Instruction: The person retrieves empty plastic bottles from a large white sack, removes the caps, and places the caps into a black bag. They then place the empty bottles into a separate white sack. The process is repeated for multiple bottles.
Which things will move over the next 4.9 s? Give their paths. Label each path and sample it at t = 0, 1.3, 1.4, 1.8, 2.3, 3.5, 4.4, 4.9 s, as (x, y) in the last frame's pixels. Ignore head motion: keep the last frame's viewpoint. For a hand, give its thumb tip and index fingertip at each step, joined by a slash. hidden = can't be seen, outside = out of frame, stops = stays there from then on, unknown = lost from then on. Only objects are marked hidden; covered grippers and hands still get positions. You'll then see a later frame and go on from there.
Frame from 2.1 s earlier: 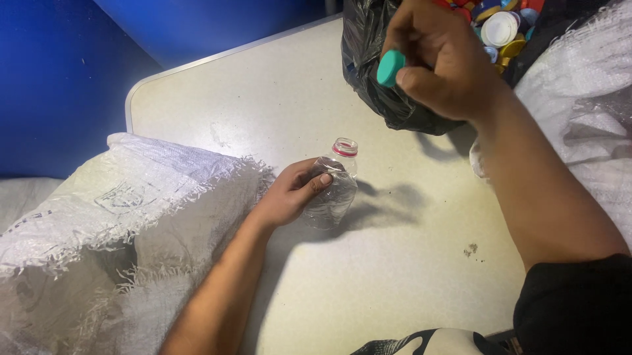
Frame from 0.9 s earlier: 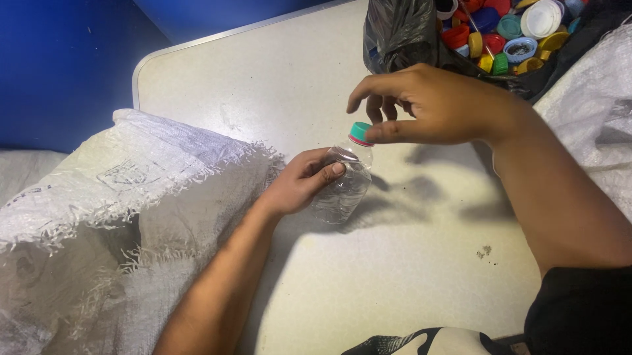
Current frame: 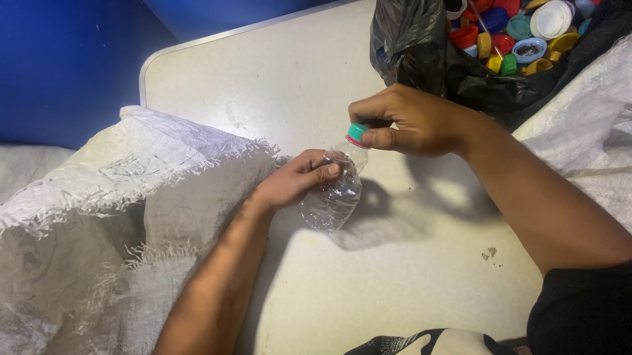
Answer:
small clear plastic bottle: (335, 187) (307, 115) (311, 124) (328, 128) (348, 143) outside outside outside
teal bottle cap: (357, 132) (255, 88) (265, 89) (305, 75) (356, 87) outside outside outside
left hand: (336, 165)/(348, 172) (318, 137)/(299, 102) (317, 135)/(311, 106) (329, 137)/(334, 126) (350, 156)/(350, 148) (381, 169)/(377, 161) (554, 186)/(560, 146) (527, 198)/(543, 157)
right hand: (359, 141)/(380, 131) (327, 148)/(345, 118) (323, 166)/(333, 128) (337, 135)/(335, 117) (351, 96)/(346, 87) outside (625, 147)/outside outside

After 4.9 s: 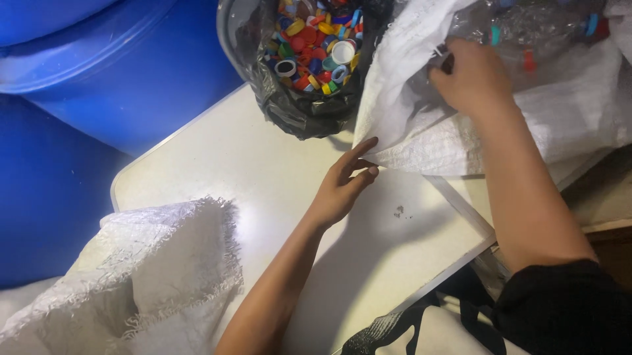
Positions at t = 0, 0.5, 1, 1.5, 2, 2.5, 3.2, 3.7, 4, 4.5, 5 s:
crumpled clear plastic bottle: hidden hidden hidden hidden hidden (82, 294) (213, 155) (211, 170) (210, 171) (219, 167) (215, 162)
left hand: (373, 171)/(374, 140) (261, 259)/(262, 234) (153, 308)/(154, 301) (127, 286)/(126, 292) (126, 273)/(121, 281) (104, 298)/(76, 300) (200, 179)/(224, 187) (221, 183)/(229, 181) (222, 183)/(216, 169) (232, 187)/(223, 175) (226, 183)/(224, 184)
right hand: (430, 72)/(441, 60) (268, 224)/(262, 216) (230, 281)/(207, 269) (230, 277)/(209, 265) (233, 272)/(213, 262) (229, 266)/(210, 257) (221, 165)/(227, 164) (219, 176)/(223, 178) (223, 175)/(216, 168) (225, 167)/(219, 160) (224, 167)/(219, 157)

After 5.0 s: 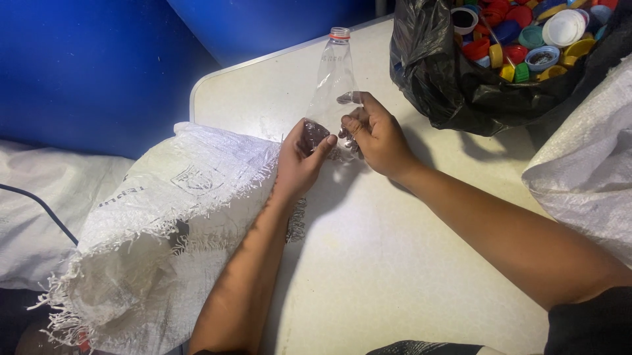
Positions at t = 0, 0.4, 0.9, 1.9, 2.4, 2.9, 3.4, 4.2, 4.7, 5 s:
crumpled clear plastic bottle: (333, 106) (322, 108) (315, 105) (338, 156) (338, 171) (338, 175) (335, 179) (338, 179) (340, 187) (345, 189)
left hand: (334, 137)/(327, 135) (319, 130)/(319, 123) (314, 127)/(316, 125) (319, 134)/(325, 148) (315, 130)/(323, 142) (312, 128)/(320, 128) (320, 130)/(325, 141) (322, 134)/(326, 131) (324, 138)/(328, 147) (326, 142)/(331, 152)
right hand: (345, 119)/(341, 102) (324, 154)/(329, 126) (333, 144)/(331, 133) (333, 133)/(339, 145) (333, 135)/(341, 149) (333, 130)/(344, 144) (332, 129)/(336, 142) (333, 137)/(335, 144) (368, 101)/(388, 105) outside

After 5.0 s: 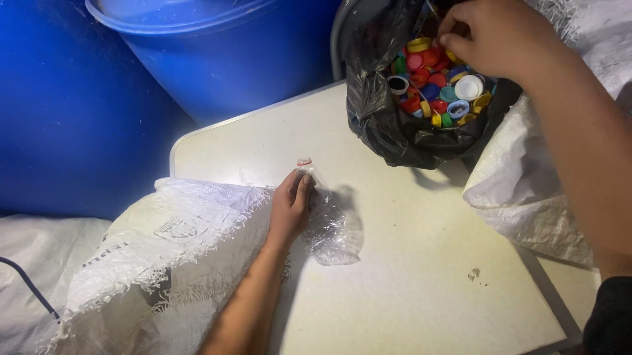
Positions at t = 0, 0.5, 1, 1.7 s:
red-orange bottle cap: hidden hidden (420, 52) (337, 156)
left hand: (308, 177)/(313, 186) (308, 178)/(313, 186) (308, 177)/(313, 186) (330, 191)/(333, 192)
right hand: (442, 39)/(447, 32) (444, 46)/(461, 22) (415, 69)/(411, 50) (347, 160)/(342, 150)

